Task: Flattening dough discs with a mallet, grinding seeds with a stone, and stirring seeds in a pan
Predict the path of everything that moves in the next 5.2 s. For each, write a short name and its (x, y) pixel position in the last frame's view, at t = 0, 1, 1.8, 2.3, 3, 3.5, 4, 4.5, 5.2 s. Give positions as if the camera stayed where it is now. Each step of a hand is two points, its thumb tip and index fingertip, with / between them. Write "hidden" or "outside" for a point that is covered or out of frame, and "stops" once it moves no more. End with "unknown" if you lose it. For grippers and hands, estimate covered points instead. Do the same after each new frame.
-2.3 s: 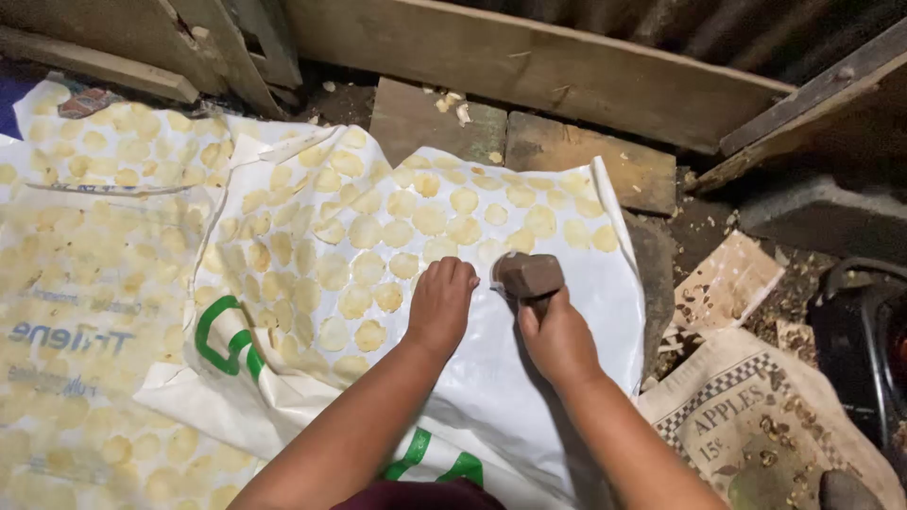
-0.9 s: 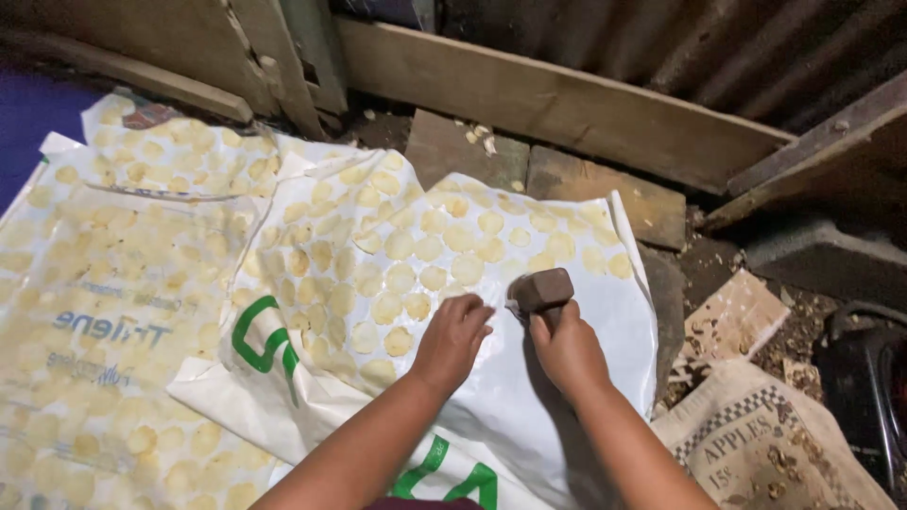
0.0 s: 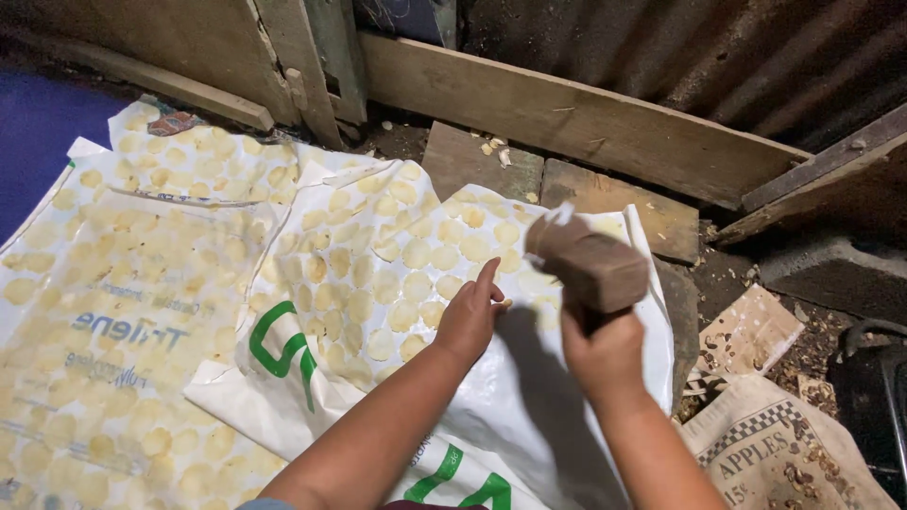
metal mallet with wooden handle: (592, 276) (535, 304) (614, 376) (652, 446) (595, 361) (595, 365) (609, 372) stops
left hand: (496, 309)/(492, 259) (464, 308)/(438, 275) outside outside outside/(435, 478) unknown
right hand: (564, 302)/(585, 303) (526, 322)/(545, 323) (586, 393)/(626, 363) outside/(869, 491) (571, 383)/(598, 372) (576, 383)/(599, 367) outside outside outside

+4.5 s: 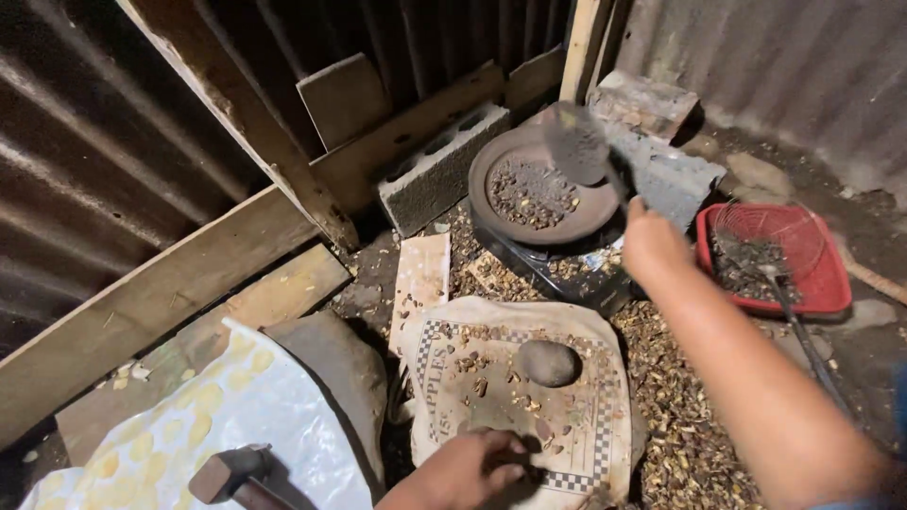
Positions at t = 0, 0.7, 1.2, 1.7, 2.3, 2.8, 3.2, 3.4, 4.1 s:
perforated metal skimmer with wooden handle: (595, 159) (571, 180) (579, 211) (564, 172) (567, 200) (568, 205) (560, 218) (561, 211) (557, 218)
batch of brown roasting seeds: (530, 193) (521, 180) (519, 190) (522, 187) (503, 192) (503, 192) (504, 191) (491, 213) (491, 213)
left hand: (504, 477)/(510, 454) (558, 454)/(540, 419) (560, 478)/(533, 482) (532, 438)/(516, 441) (527, 440)/(515, 440) (526, 439)/(515, 441) (527, 440)/(514, 440) (523, 432)/(512, 436) (469, 397)/(463, 401)
right hand: (639, 233)/(639, 201) (608, 245)/(612, 227) (617, 245)/(613, 242) (621, 244)/(623, 227) (624, 269)/(629, 254) (622, 263)/(627, 252) (622, 269)/(621, 261) (621, 270)/(621, 259) (630, 277)/(628, 266)

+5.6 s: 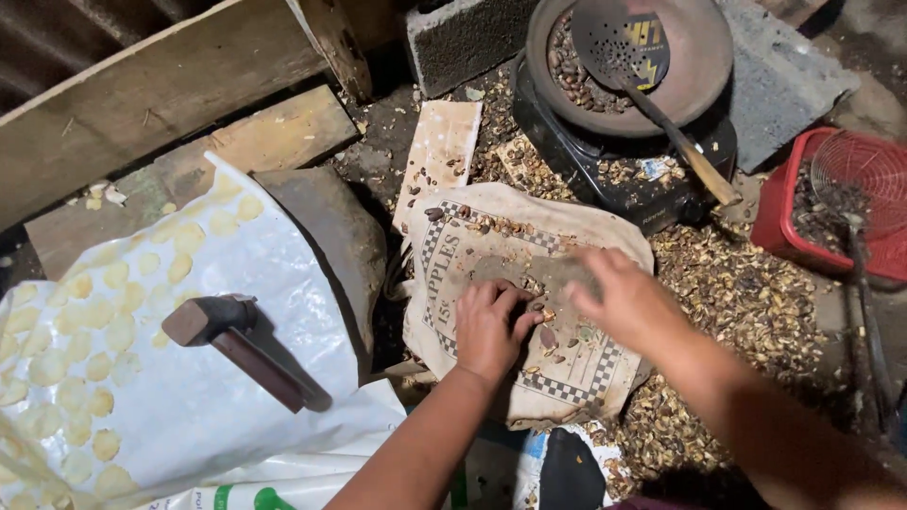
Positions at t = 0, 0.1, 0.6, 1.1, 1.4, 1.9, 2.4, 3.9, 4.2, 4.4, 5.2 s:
round grey stone: (574, 279) (569, 289) (549, 296) (554, 287) (521, 283) (522, 279) (525, 294) (514, 315) (535, 290) (545, 286) (534, 285)
left hand: (540, 317)/(526, 299) (526, 320)/(512, 291) (498, 313)/(494, 297) (511, 315)/(501, 299) (494, 316)/(494, 302) (495, 310)/(489, 303) (485, 316)/(486, 297) (483, 310)/(480, 292) (488, 309)/(488, 283) (502, 307)/(495, 298) (501, 308)/(493, 287)
right hand: (573, 288)/(572, 253) (566, 303)/(567, 266) (539, 308)/(550, 278) (552, 307)/(550, 272) (520, 298)/(512, 268) (515, 299)/(509, 267) (510, 313)/(503, 277) (502, 331)/(490, 304) (527, 305)/(523, 270) (537, 298)/(540, 265) (523, 298)/(520, 263)

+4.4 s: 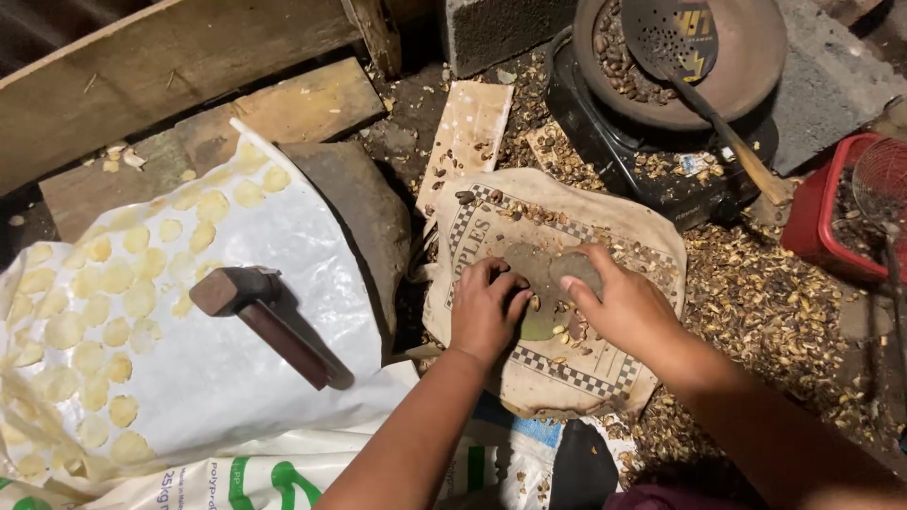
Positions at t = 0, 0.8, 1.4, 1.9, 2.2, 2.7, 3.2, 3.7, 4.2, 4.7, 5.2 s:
round grey stone: (574, 276) (564, 275) (555, 281) (544, 265) (551, 275) (555, 271) (519, 271) (527, 266) (580, 247) stops
perforated metal skimmer with wooden handle: (677, 82) (677, 82) (677, 82) (677, 82) (677, 82) (677, 82) (677, 82) (677, 82) (689, 60) (816, 26) (696, 58)
batch of brown roasting seeds: (621, 64) (621, 64) (621, 64) (621, 64) (621, 64) (621, 64) (621, 64) (621, 64) (621, 64) (621, 64) (629, 23)
left hand: (527, 296)/(521, 286) (526, 297)/(519, 275) (524, 294)/(514, 283) (509, 287)/(499, 274) (529, 311)/(486, 268) (547, 320)/(488, 263) (547, 328)/(481, 266) (547, 333)/(485, 264) (568, 359)/(521, 287) (599, 395)/(601, 373) (501, 350)/(497, 337)
right hand: (569, 289)/(572, 255) (553, 287)/(551, 252) (541, 302)/(541, 266) (539, 276)/(541, 245) (542, 280)/(544, 248) (544, 291)/(537, 259) (516, 287)/(514, 257) (514, 289)/(517, 261) (726, 145)/(753, 122) (854, 148)/(844, 104) (729, 150)/(725, 144)

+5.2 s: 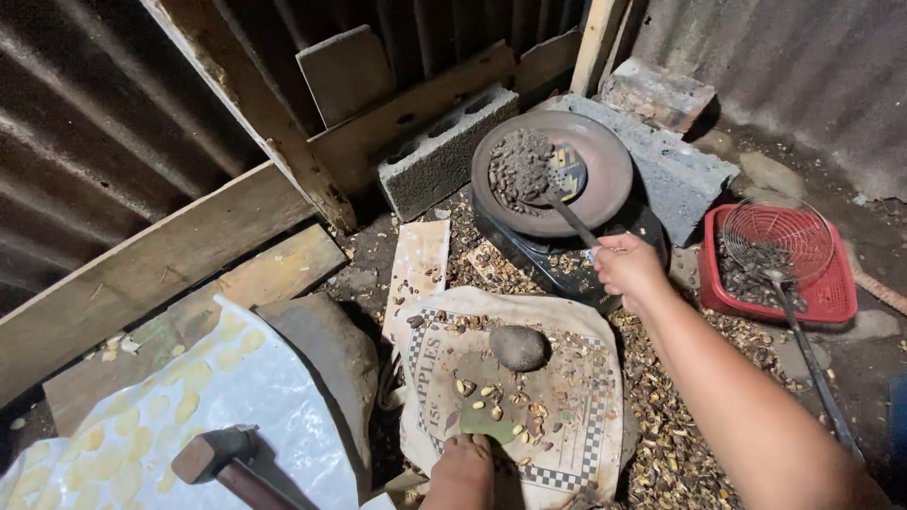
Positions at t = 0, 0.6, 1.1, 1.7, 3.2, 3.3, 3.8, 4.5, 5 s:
perforated metal skimmer with wooden handle: (550, 197) (560, 197) (562, 194) (607, 195) (564, 198) (559, 198) (608, 199) (557, 203) (560, 201)
batch of brown roasting seeds: (520, 167) (532, 168) (540, 165) (582, 173) (546, 163) (540, 166) (586, 172) (533, 172) (538, 171)
right hand: (600, 252)/(599, 247) (615, 249)/(612, 238) (614, 255)/(611, 245) (657, 254)/(657, 241) (617, 257)/(615, 247) (616, 256)/(614, 246) (666, 251)/(662, 241) (615, 251)/(610, 242) (615, 247)/(613, 239)

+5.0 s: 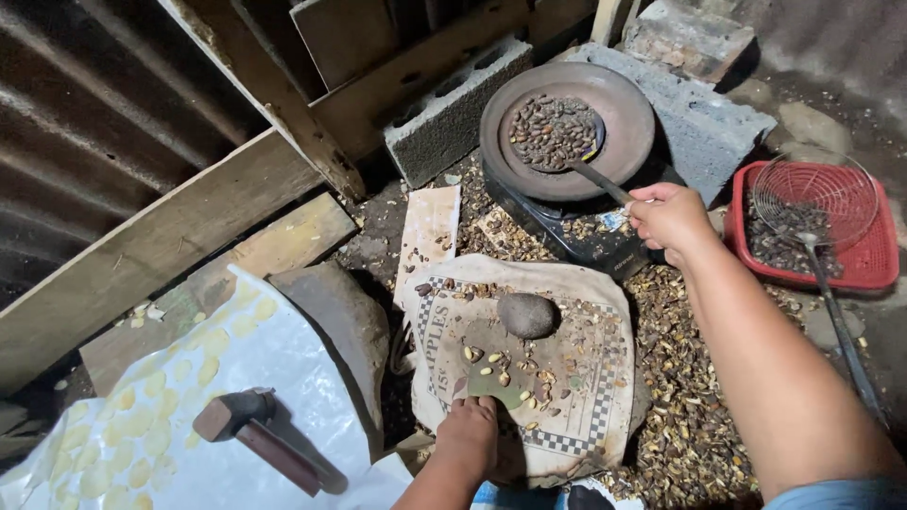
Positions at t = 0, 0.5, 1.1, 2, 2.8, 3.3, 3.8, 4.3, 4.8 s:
handful of pale shelled kernels: (500, 371) (500, 371) (500, 371) (500, 371) hidden hidden (493, 389) (513, 381) hidden
left hand: (487, 440)/(481, 415) (487, 436)/(481, 414) (492, 465)/(488, 426) (498, 379)/(498, 374) (470, 357)/(467, 351) (529, 415)/(526, 396) (491, 372)/(499, 368) (493, 367)/(515, 357) (312, 388)/(327, 396)
right hand: (634, 212)/(632, 203) (634, 220)/(629, 209) (612, 232)/(617, 227) (520, 366)/(511, 356) (504, 358)/(502, 354) (529, 381)/(530, 369) (553, 365)/(545, 358) (538, 366)/(521, 360) (423, 335)/(419, 320)

